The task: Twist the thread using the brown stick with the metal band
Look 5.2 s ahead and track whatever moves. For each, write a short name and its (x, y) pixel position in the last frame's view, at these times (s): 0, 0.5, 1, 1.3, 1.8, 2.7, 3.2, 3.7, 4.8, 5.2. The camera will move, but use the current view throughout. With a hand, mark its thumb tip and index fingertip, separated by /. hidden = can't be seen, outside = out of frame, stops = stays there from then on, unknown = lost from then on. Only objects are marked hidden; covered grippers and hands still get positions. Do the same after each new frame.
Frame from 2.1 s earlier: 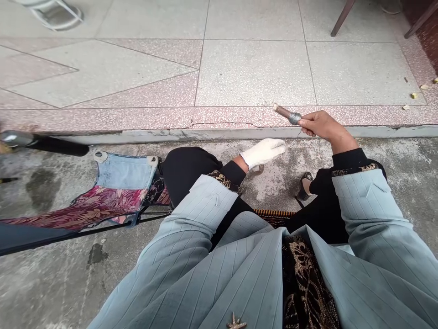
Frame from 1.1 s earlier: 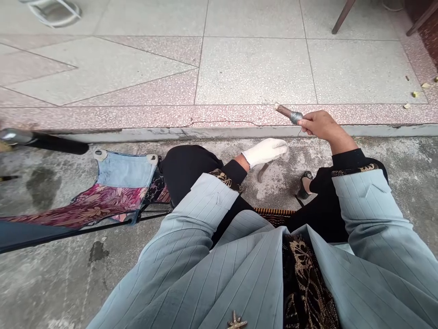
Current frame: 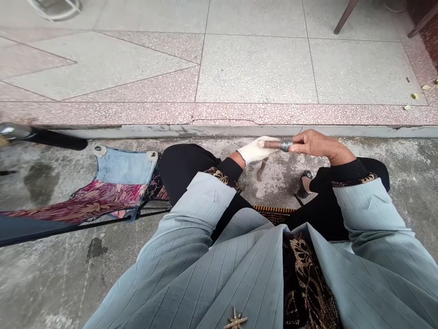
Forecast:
brown stick with metal band: (287, 146) (294, 139) (298, 130) (297, 130) (292, 159) (293, 157) (296, 137) (295, 138) (294, 129) (293, 155)
curved grey-brown bundle of thread: (262, 167) (261, 173) (261, 168) (264, 174) (267, 168) (268, 169) (266, 176) (263, 171) (266, 171) (266, 172)
left hand: (281, 147)/(277, 152) (284, 157)/(279, 161) (284, 147)/(283, 153) (288, 159)/(285, 164) (279, 146)/(278, 150) (284, 151)/(283, 155) (287, 157)/(284, 163) (284, 146)/(282, 153) (292, 156)/(289, 162) (286, 153)/(282, 158)
right hand: (288, 150)/(300, 152) (290, 145)/(299, 146) (297, 134)/(301, 145) (292, 134)/(304, 140) (294, 162)/(308, 164) (295, 159)/(306, 161) (294, 140)/(305, 145) (297, 138)/(302, 148) (290, 128)/(300, 140) (294, 156)/(310, 157)

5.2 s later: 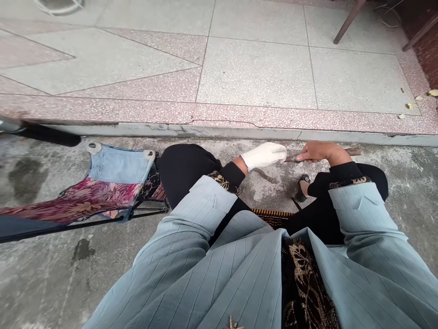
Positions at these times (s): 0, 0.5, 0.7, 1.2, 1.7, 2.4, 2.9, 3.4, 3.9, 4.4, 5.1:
brown stick with metal band: (293, 159) (295, 143) (295, 139) (293, 168) (299, 137) (292, 152) (295, 155) (295, 138) (289, 155) (296, 135) (290, 165)
curved grey-brown bundle of thread: (266, 175) (265, 173) (269, 175) (266, 174) (266, 174) (259, 173) (263, 169) (264, 169) (268, 168) (266, 148) (256, 178)
left hand: (287, 156)/(282, 162) (286, 153)/(282, 159) (290, 162)/(286, 168) (286, 166)/(280, 170) (289, 153)/(285, 161) (284, 161)/(280, 164) (284, 151)/(282, 155) (285, 154)/(283, 158) (280, 145)/(279, 149) (286, 162)/(283, 164) (282, 155)/(281, 158)
right hand: (294, 160)/(309, 162) (296, 146)/(306, 155) (292, 141)/(304, 150) (293, 169)/(309, 168) (301, 140)/(306, 150) (292, 154)/(303, 157) (296, 157)/(307, 162) (293, 140)/(305, 146) (288, 163)/(301, 160) (291, 141)/(300, 141) (290, 171)/(302, 166)

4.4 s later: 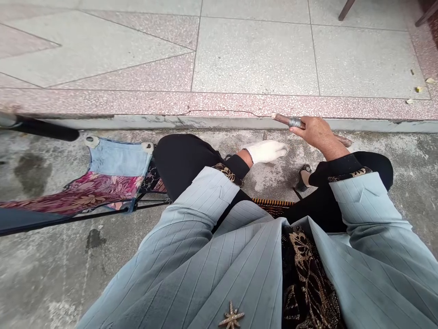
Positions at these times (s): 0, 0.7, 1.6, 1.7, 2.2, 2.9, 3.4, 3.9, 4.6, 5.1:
brown stick with metal band: (296, 122) (289, 154) (291, 159) (290, 161) (296, 126) (294, 144) (294, 132) (293, 134) (294, 147) (297, 135)
curved grey-brown bundle of thread: (265, 137) (255, 168) (269, 168) (268, 168) (272, 165) (269, 165) (270, 165) (266, 164) stops
left hand: (285, 151)/(283, 154) (281, 144)/(280, 148) (285, 152)/(281, 156) (286, 151)/(283, 155) (291, 152)/(289, 159) (289, 146)/(289, 152) (288, 154)/(285, 158) (285, 139)/(284, 144) (287, 152)/(283, 156) (289, 147)/(287, 152)
right hand: (290, 129)/(299, 129) (289, 161)/(301, 155) (291, 163)/(306, 160) (292, 164)/(307, 161) (290, 128)/(302, 135) (293, 148)/(304, 151) (290, 138)/(303, 139) (291, 139)/(300, 145) (293, 152)/(308, 152) (297, 139)/(306, 145)

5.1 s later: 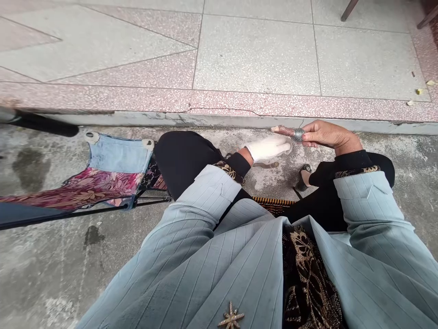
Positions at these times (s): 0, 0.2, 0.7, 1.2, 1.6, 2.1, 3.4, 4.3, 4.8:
brown stick with metal band: (298, 134) (295, 131) (294, 158) (300, 116) (296, 136) (293, 158) (297, 141) (295, 149) (300, 121)
left hand: (291, 146)/(288, 151) (292, 151)/(288, 156) (287, 151)/(285, 153) (291, 148)/(290, 154) (289, 151)/(285, 155) (287, 144)/(286, 147) (290, 141)/(288, 147) (287, 139)/(287, 142) (288, 147)/(285, 151)
right hand: (299, 138)/(307, 145) (292, 133)/(305, 141) (294, 160)/(309, 158) (298, 114)/(300, 128) (293, 139)/(305, 142) (295, 160)/(310, 159) (299, 145)/(309, 149) (299, 153)/(308, 156) (294, 121)/(305, 132)

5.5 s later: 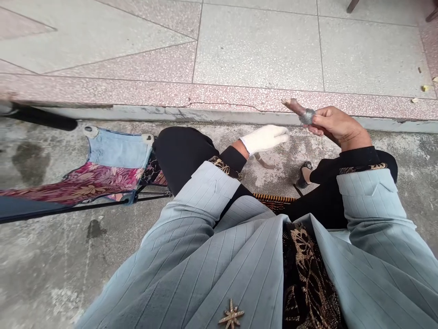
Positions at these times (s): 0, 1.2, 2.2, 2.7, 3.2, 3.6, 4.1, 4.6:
brown stick with metal band: (307, 116) (296, 114) (300, 74) (292, 91) (289, 107) (301, 83) (288, 122) (294, 97)
curved grey-brown bundle of thread: (263, 162) (267, 158) (275, 125) (267, 133) (264, 126) (283, 132) (270, 131) (280, 133)
left hand: (288, 137)/(285, 142) (285, 140)/(279, 144) (290, 103)/(286, 115) (287, 116)/(282, 125) (278, 98)/(276, 108) (291, 127)/(286, 139) (282, 111)/(280, 118) (287, 129)/(281, 138)
right hand: (305, 119)/(310, 132) (293, 114)/(303, 127) (303, 74)/(308, 96) (287, 95)/(299, 104) (292, 110)/(301, 116) (297, 86)/(307, 99) (290, 123)/(296, 125) (289, 102)/(301, 110)

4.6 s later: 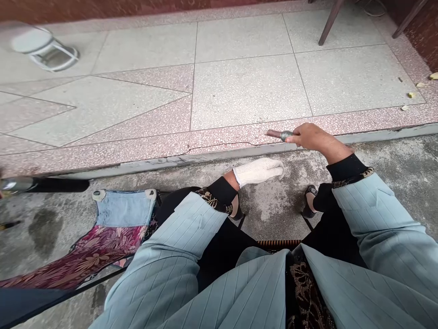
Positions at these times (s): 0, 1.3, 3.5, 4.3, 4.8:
brown stick with metal band: (286, 136) (286, 150) (285, 173) (288, 169) (292, 117)
curved grey-brown bundle of thread: (279, 175) (274, 182) (267, 171) (260, 186) (270, 178)
left hand: (284, 172)/(280, 179) (282, 166)/(278, 172) (275, 156)/(276, 160) (276, 159)/(274, 164) (285, 166)/(282, 174)
right hand: (282, 141)/(295, 145) (285, 155)/(296, 155) (288, 168)/(292, 164) (287, 164)/(297, 160) (287, 117)/(294, 129)

